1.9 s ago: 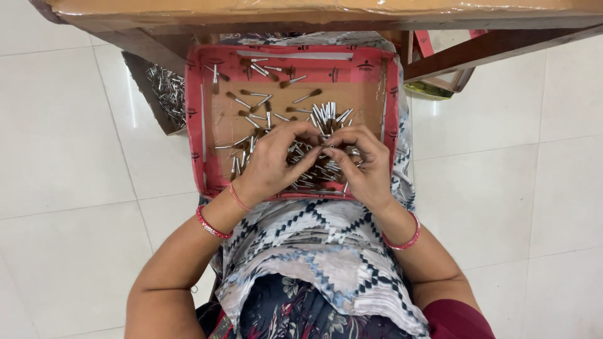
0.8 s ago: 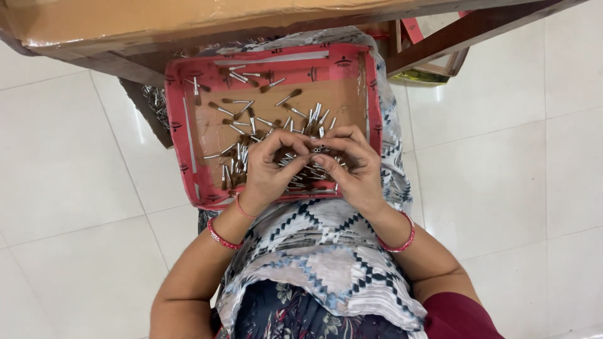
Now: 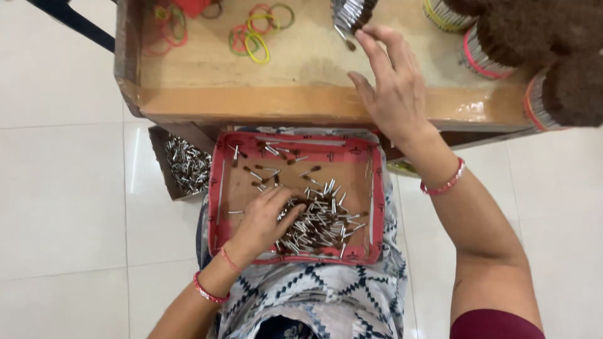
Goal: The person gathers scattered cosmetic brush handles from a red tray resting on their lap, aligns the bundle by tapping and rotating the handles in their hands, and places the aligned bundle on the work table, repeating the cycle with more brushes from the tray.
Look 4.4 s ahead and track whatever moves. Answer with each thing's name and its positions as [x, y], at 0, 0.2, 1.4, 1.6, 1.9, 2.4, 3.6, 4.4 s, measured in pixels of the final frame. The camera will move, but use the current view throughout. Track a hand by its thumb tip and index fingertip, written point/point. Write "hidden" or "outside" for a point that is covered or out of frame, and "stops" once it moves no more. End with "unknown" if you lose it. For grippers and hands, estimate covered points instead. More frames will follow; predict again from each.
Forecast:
bundle of silver brush heads with brown bristles: [352, 13] [352, 13] outside outside outside [372, 1] [360, 139] [327, 170]
left hand: [302, 208]/[299, 197] [301, 204]/[300, 195] [308, 207]/[307, 200] [309, 209]/[309, 202] [311, 210]/[311, 201] [299, 202]/[300, 194] outside [336, 200]/[356, 148]
right hand: [352, 79]/[362, 41] [336, 36]/outside [347, 29]/outside [351, 22]/outside [348, 19]/outside [358, 23]/[360, 2] [350, 137]/[346, 133] [323, 161]/[315, 153]

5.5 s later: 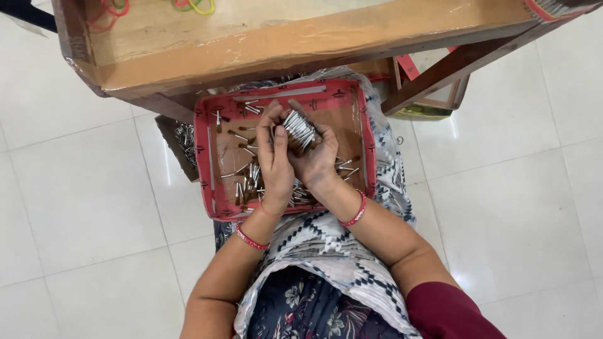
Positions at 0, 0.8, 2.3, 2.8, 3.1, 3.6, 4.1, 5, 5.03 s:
bundle of silver brush heads with brown bristles: [298, 130] [304, 123] hidden [319, 137] hidden hidden hidden [317, 133] [314, 132]
left hand: [280, 128]/[279, 110] [307, 142]/[282, 108] [312, 101]/[310, 81] [315, 96]/[312, 76] [328, 109]/[324, 84] [329, 111]/[329, 90] [330, 113]/[330, 92] [312, 90]/[311, 73] [316, 95]/[315, 76]
right hand: [315, 124]/[293, 103] [320, 114]/[302, 97] [325, 113]/[308, 106] [331, 111]/[312, 103] [331, 109]/[319, 102] stops

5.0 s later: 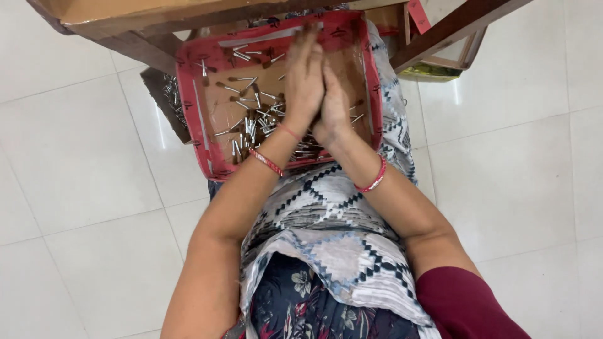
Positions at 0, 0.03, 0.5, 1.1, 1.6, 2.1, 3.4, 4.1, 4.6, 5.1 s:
bundle of silver brush heads with brown bristles: [321, 99] [318, 98] [317, 100] hidden hidden hidden hidden hidden [340, 97] [332, 88]
left hand: [318, 47]/[316, 26] [322, 53]/[321, 30] [312, 48]/[310, 26] [334, 82]/[333, 57] [336, 81]/[333, 57] [329, 75]/[335, 55] [346, 71]/[344, 46] [357, 82]/[351, 53] [344, 56]/[347, 43] [315, 112]/[314, 97]
right hand: [340, 70]/[324, 59] [339, 68]/[322, 58] [336, 71]/[319, 63] [334, 73]/[315, 65] [333, 74]/[312, 66] [334, 74]/[312, 66] [356, 78]/[333, 51] [354, 66]/[328, 46] [348, 74]/[328, 53] [353, 64]/[336, 50]

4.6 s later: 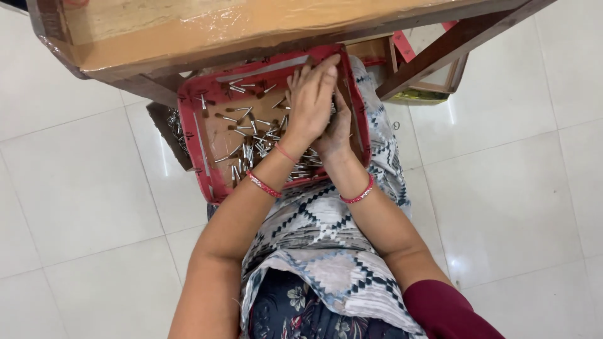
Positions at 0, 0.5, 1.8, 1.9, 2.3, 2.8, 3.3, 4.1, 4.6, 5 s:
bundle of silver brush heads with brown bristles: [331, 108] [322, 101] [315, 105] [314, 107] [311, 108] [305, 113] [298, 114] hidden hidden hidden
left hand: [331, 70]/[334, 57] [305, 125]/[303, 111] [304, 128]/[301, 121] [301, 131]/[298, 123] [300, 118]/[297, 112] [282, 93]/[282, 73] [268, 88]/[276, 67] [327, 98]/[326, 69] [359, 97]/[362, 72] [350, 72]/[349, 46]
right hand: [338, 86]/[318, 67] [342, 77]/[324, 65] [335, 82]/[318, 81] [332, 83]/[319, 80] [330, 87]/[312, 85] [321, 96]/[307, 93] [314, 91]/[299, 91] [330, 102]/[315, 76] [365, 94]/[342, 69] [369, 90]/[354, 69]

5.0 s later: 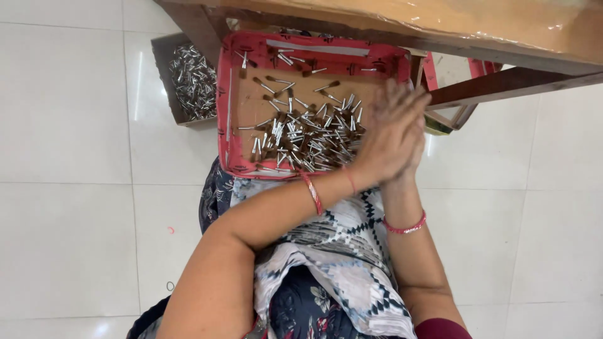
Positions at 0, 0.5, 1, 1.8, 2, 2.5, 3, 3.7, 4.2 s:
left hand: [406, 88]/[411, 63] [402, 105]/[408, 78] [399, 99]/[400, 72] [376, 74]/[375, 50] [372, 72]/[372, 46] [363, 71]/[362, 48] [370, 67]/[369, 44] [384, 90]/[384, 64] [384, 97]/[386, 72]
right hand: [416, 111]/[402, 86] [403, 99]/[384, 78] [394, 96]/[383, 76] [379, 89]/[365, 65] [374, 83]/[357, 66] [368, 89]/[351, 72] [377, 91]/[359, 76] [386, 95]/[371, 65] [388, 92]/[373, 64]

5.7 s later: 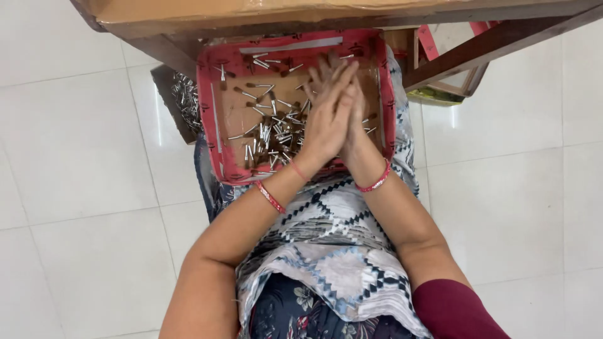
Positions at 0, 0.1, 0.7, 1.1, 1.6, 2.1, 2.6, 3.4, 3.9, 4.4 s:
bundle of silver brush heads with brown bristles: hidden hidden [331, 108] hidden hidden hidden hidden hidden [361, 99] [361, 94]
left hand: [351, 95]/[355, 67] [340, 76]/[340, 53] [332, 72]/[332, 48] [349, 79]/[352, 52] [350, 82]/[354, 54] [359, 86]/[362, 59] [343, 72]/[346, 50] [359, 86]/[364, 61] [355, 79]/[365, 58] [356, 73]/[360, 45]
right hand: [345, 77]/[333, 54] [348, 84]/[332, 62] [339, 82]/[320, 66] [351, 78]/[338, 52] [354, 76]/[337, 50] [356, 69]/[342, 45] [353, 83]/[331, 70] [357, 72]/[339, 52] [378, 67]/[353, 54] [381, 66]/[354, 52]

